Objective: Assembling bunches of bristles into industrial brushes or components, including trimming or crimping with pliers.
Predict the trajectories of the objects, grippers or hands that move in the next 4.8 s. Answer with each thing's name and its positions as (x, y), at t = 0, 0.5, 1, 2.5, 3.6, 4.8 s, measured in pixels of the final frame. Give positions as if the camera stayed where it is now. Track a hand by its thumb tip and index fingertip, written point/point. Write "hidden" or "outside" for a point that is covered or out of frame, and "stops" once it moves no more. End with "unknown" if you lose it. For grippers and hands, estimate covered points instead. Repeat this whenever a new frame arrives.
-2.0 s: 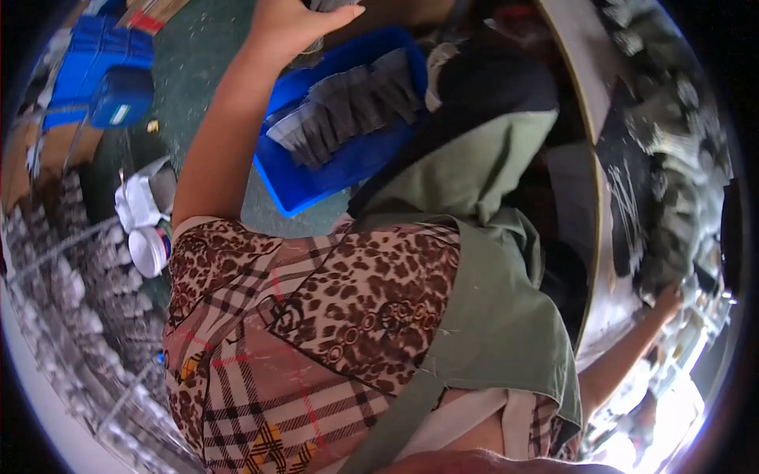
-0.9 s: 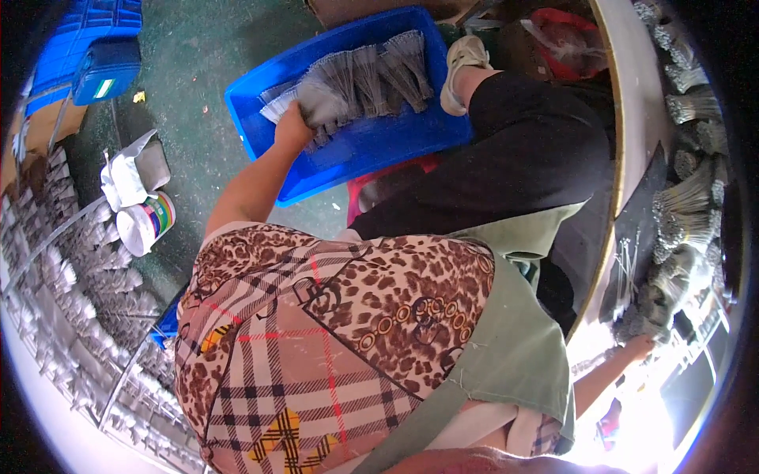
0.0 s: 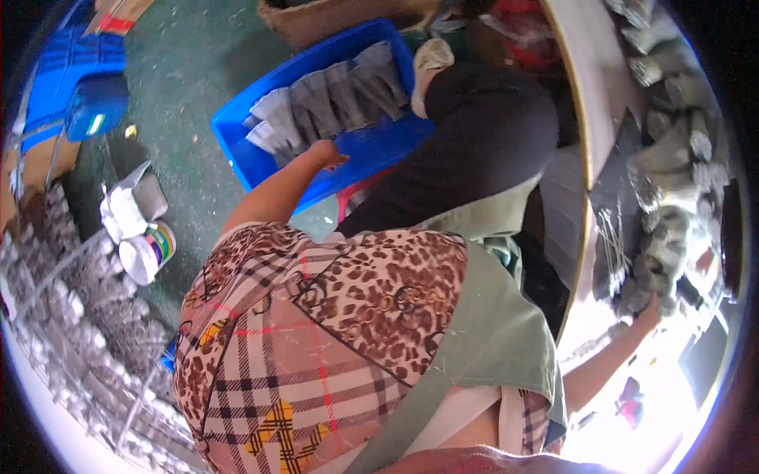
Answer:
bundle of white-tipped wire brushes: (650, 282) (691, 372) (534, 148) (500, 162) (504, 181) (506, 179)
red-handled snips: hidden (656, 348) (568, 253) (556, 260) (558, 285) (561, 278)
left hand: (349, 160)/(332, 163) outside (572, 214)/(581, 194) (545, 209)/(561, 184) (539, 228)/(555, 202) (534, 219)/(542, 197)
right hand: (655, 291)/(652, 304) (658, 311)/(672, 319) (546, 242)/(585, 217) (563, 272)/(549, 261) (565, 298)/(545, 288) (575, 280)/(539, 284)

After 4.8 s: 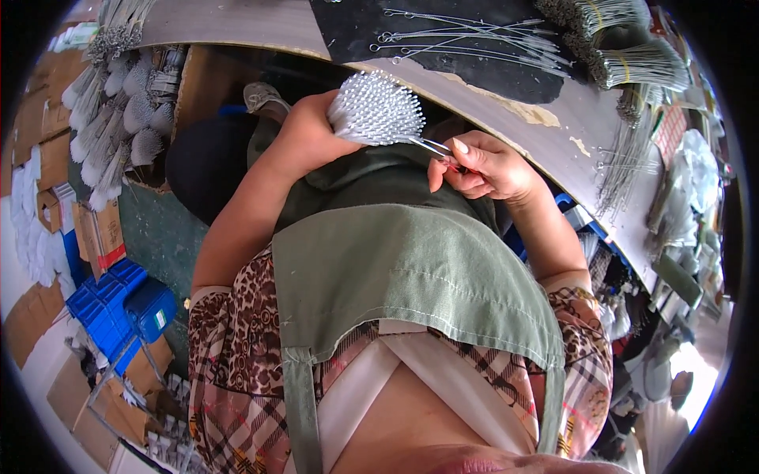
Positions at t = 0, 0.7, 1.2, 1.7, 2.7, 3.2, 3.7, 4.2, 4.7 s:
bundle of white-tipped wire brushes: (371, 113) (373, 113) (367, 111) (370, 118) (361, 101) (367, 100) (369, 105) (354, 116) (350, 122)
red-handled snips: (448, 156) (449, 153) (464, 146) (438, 167) (494, 127) (460, 120) (451, 124) (459, 144) (451, 150)
left hand: (371, 137)/(365, 108) (368, 140)/(366, 113) (356, 121)/(356, 96) (366, 135)/(369, 102) (359, 115)/(346, 90) (379, 124)/(361, 88) (372, 118)/(361, 84) (353, 110)/(356, 84) (350, 115)/(355, 86)
right hand: (460, 142)/(438, 185) (462, 134)/(443, 189) (471, 158)/(465, 147) (445, 178)/(446, 156) (460, 129)/(464, 120) (431, 124)/(441, 120) (430, 141)/(438, 118) (475, 155)/(477, 149) (467, 157)/(469, 155)

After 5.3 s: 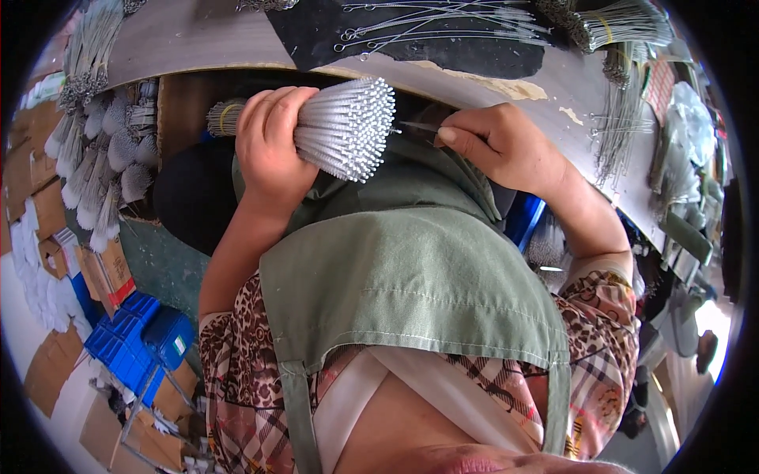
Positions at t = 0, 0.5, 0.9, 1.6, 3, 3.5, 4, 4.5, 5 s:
bundle of white-tipped wire brushes: (323, 126) (318, 120) (316, 121) (336, 121) (341, 120) (345, 140) (355, 148) (347, 136) (352, 128)
red-handled snips: (432, 130) (426, 130) (421, 130) (424, 143) (444, 141) (443, 119) (456, 112) (439, 123) (438, 116)
left hand: (315, 120)/(313, 90) (311, 114)/(305, 87) (312, 114)/(304, 88) (333, 122)/(317, 98) (355, 135)/(341, 102) (348, 154)/(334, 104) (356, 164)/(346, 112) (363, 176)/(361, 122) (366, 174)/(363, 123)

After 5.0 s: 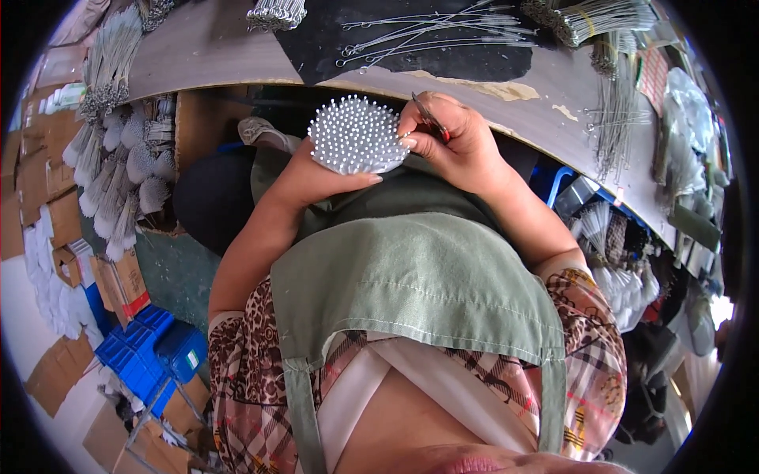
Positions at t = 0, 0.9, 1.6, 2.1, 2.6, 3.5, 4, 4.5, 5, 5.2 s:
bundle of white-tipped wire brushes: (357, 139) (396, 124) (379, 128) (386, 128) (383, 113) (350, 111) (342, 115) (352, 101) (372, 91) (371, 95)
red-handled snips: (432, 120) hidden (510, 140) (492, 118) (486, 104) (540, 49) (518, 45) (510, 60) (504, 73) (501, 77)
single thin wire brush: hidden hidden (448, 142) (439, 136) (435, 120) (492, 42) (534, 9) (620, 94) hidden hidden
left hand: (371, 181)/(367, 134) (394, 136)/(382, 102) (378, 126)/(372, 95) (393, 139)/(376, 112) (386, 128)/(366, 108) (382, 131)/(360, 92) (377, 127)/(357, 93) (384, 115)/(360, 82) (398, 129)/(384, 88) (397, 128)/(386, 92)
right hand: (402, 144)/(406, 132) (646, 29)/(645, 24) (464, 154)/(471, 141) (445, 136)/(457, 131) (437, 121)/(447, 113) (489, 37)/(481, 32) (485, 23)/(467, 37) (627, 95)/(626, 84) (567, 78)/(553, 56) (462, 100)/(445, 66)

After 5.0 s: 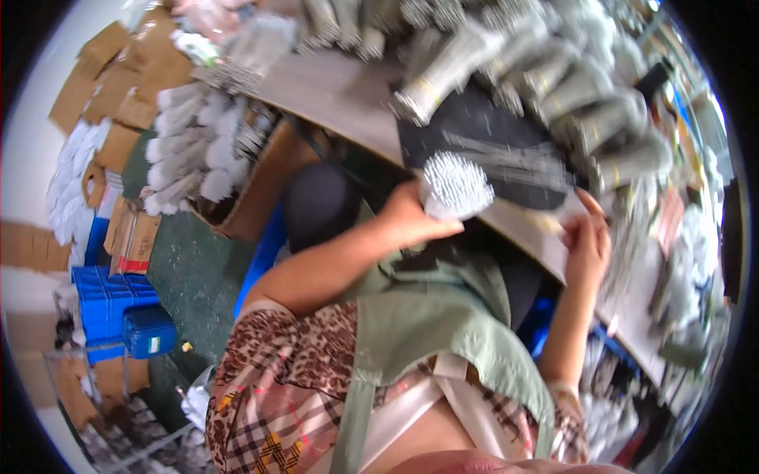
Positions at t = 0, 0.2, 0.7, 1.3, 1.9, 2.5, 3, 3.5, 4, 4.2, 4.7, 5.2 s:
bundle of white-tipped wire brushes: (451, 192) (449, 194) (439, 211) (430, 213) (433, 215) (445, 221) (463, 219) (466, 217) (473, 231) (464, 226) (457, 238) (437, 233)
red-handled snips: (542, 204) (540, 207) (498, 238) (492, 212) (457, 224) (461, 230) (490, 221) (640, 174) (605, 183) (520, 227) (663, 208) (659, 234)
a few thin wire brushes: hidden hidden hidden hidden hidden hidden hidden (573, 178) (534, 199) (522, 195) (620, 237) (625, 253)
left hand: (458, 226)/(458, 193) (458, 225)/(459, 197) (449, 234)/(457, 203) (441, 238)/(439, 208) (437, 243)/(438, 208) (440, 253)/(441, 218) (452, 260)/(460, 223) (449, 250)/(453, 226) (460, 265)/(466, 226) (461, 262)/(463, 223) (453, 261)/(465, 227) (435, 246)/(450, 228)
right hand: (588, 217)/(582, 199) (509, 216)/(505, 190) (457, 249)/(477, 207) (462, 217)/(465, 212) (460, 226)/(459, 215) (473, 230)/(470, 220) (504, 220)/(503, 210) (621, 185)/(624, 180) (579, 166)/(568, 160) (499, 218)/(493, 214) (645, 202)/(640, 194) (652, 226)/(653, 215)

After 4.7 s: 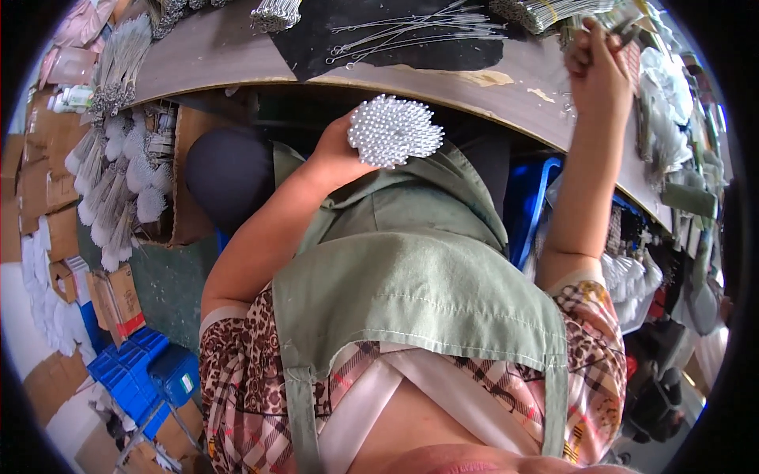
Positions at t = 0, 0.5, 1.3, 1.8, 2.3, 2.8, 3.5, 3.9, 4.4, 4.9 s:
bundle of white-tipped wire brushes: (390, 132) (365, 137) (370, 139) (374, 144) (383, 128) (411, 143) (354, 127) (357, 112) (349, 131) (346, 133)
red-handled snips: (621, 32) (623, 66) (438, 95) (412, 127) (404, 107) (443, 139) (653, 35) (586, 48) (425, 116) (418, 116)
a few thin wire brushes: (581, 71) (591, 91) hidden hidden hidden hidden hidden hidden hidden hidden
single thin wire brush: hidden hidden hidden hidden hidden hidden (613, 46) (600, 70) hidden hidden
left hand: (397, 158)/(394, 116) (370, 151)/(378, 124) (376, 172)/(371, 137) (371, 160)/(367, 126) (378, 146)/(372, 114) (397, 166)/(395, 141) (376, 162)/(375, 127) (370, 144)/(362, 114) stops
right hand: (596, 28)/(588, 21) (612, 57)/(608, 47) (406, 119)/(407, 113) (412, 129)/(402, 115) (420, 104)/(412, 90) (458, 113)/(445, 104) unknown

